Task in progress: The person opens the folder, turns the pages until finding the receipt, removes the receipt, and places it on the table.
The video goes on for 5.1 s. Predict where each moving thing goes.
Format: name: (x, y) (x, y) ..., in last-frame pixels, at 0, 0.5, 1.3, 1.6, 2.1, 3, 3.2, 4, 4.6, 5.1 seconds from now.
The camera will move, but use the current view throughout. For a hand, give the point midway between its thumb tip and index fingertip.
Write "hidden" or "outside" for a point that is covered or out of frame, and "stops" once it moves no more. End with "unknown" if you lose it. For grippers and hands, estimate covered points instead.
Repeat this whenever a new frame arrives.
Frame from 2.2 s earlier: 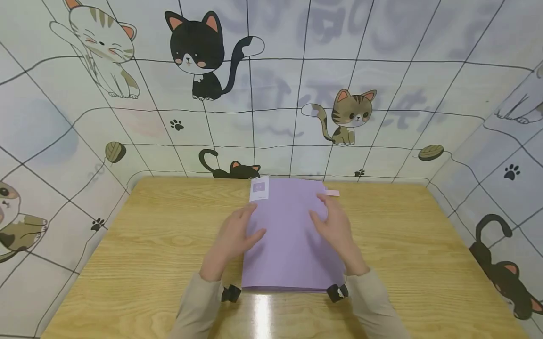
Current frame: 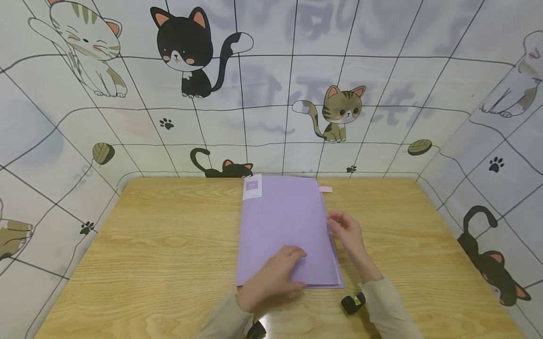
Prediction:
purple folder: (287, 230) (286, 230) (287, 228) (287, 226) (284, 223) (269, 229) (254, 228) (240, 226) (237, 229) (237, 230)
left hand: (308, 270) (316, 275) (318, 271) (316, 266) (303, 257) (240, 242) (216, 238) (157, 242) (138, 257) (140, 273)
right hand: (333, 218) (335, 218) (337, 218) (334, 218) (325, 221) (319, 224) stops

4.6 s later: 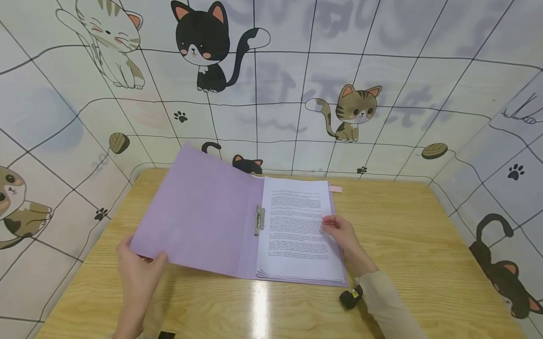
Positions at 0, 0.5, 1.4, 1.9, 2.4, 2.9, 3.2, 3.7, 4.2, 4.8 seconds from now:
left hand: (150, 246) (150, 261) (186, 250) (205, 247) stops
right hand: (327, 223) (327, 223) (326, 223) (327, 223) (327, 218) (329, 186) (329, 179) stops

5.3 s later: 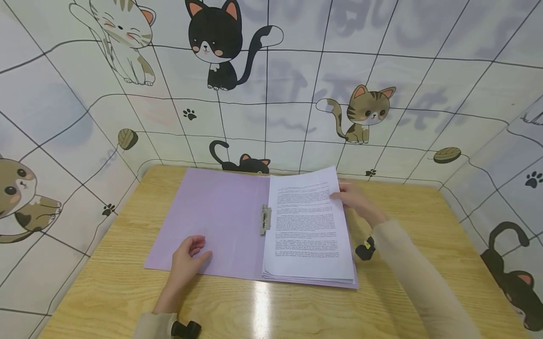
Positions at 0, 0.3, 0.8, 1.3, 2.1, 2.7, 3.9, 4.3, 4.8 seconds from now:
first printed page: (305, 224) (305, 222) (304, 218) (300, 215) (291, 213) (283, 210) (272, 210) (269, 212) (258, 214)
left hand: (210, 247) (211, 247) (210, 246) (211, 240) (231, 228) (272, 215) (271, 222) (262, 222) (240, 221)
right hand: (333, 193) (332, 196) (326, 192) (315, 186) (297, 181) (285, 178) (274, 181) (273, 179) (279, 182)

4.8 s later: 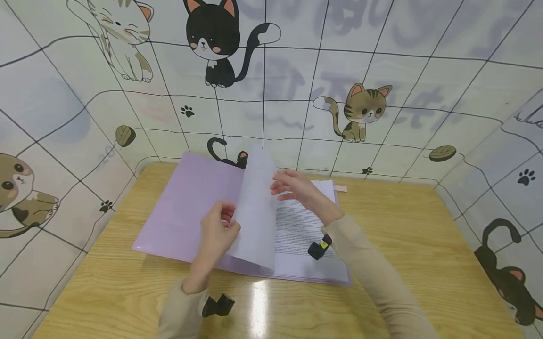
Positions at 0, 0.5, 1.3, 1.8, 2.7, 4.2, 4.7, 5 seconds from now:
first printed page: (255, 211) (245, 213) (237, 216) stops
left hand: (237, 217) (216, 220) (204, 227) (204, 230) (205, 235) (205, 238) (208, 238) (209, 239)
right hand: (276, 179) (286, 179) (304, 182) (315, 180) (329, 172) (333, 177) (332, 180) (329, 182)

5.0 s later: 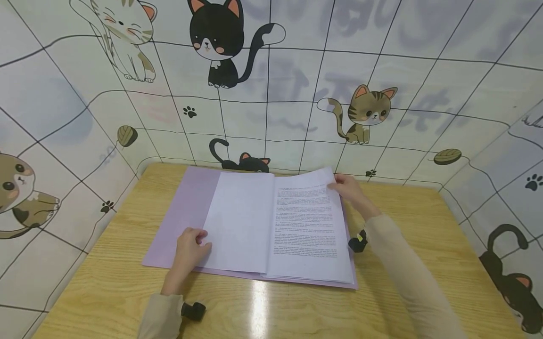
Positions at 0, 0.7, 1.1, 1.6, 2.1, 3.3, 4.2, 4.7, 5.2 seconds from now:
second printed page: (305, 224) (305, 222) (305, 220) (303, 218) (301, 217) (293, 213) (288, 212) (284, 210) (279, 210)
right hand: (332, 184) (330, 191) (328, 195) (324, 198) (319, 199) (300, 188) (292, 184) (284, 184) (279, 185)

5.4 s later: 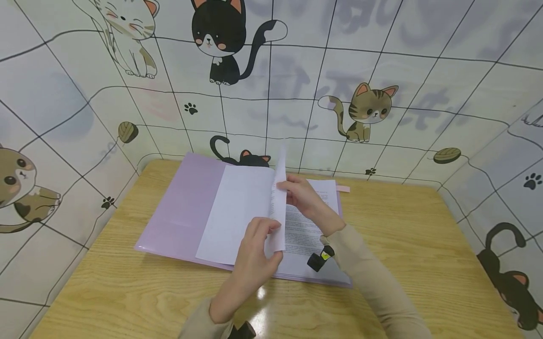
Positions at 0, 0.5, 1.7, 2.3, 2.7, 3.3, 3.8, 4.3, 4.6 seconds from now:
second printed page: (279, 207) (274, 208) (251, 210) (245, 212) (243, 215) stops
left hand: (280, 239) (269, 236) (223, 230) (215, 234) (212, 240) (210, 245) stops
right hand: (279, 182) (279, 184) (289, 189) (298, 187) (300, 187) (307, 186) (315, 179) (325, 171) (328, 169)

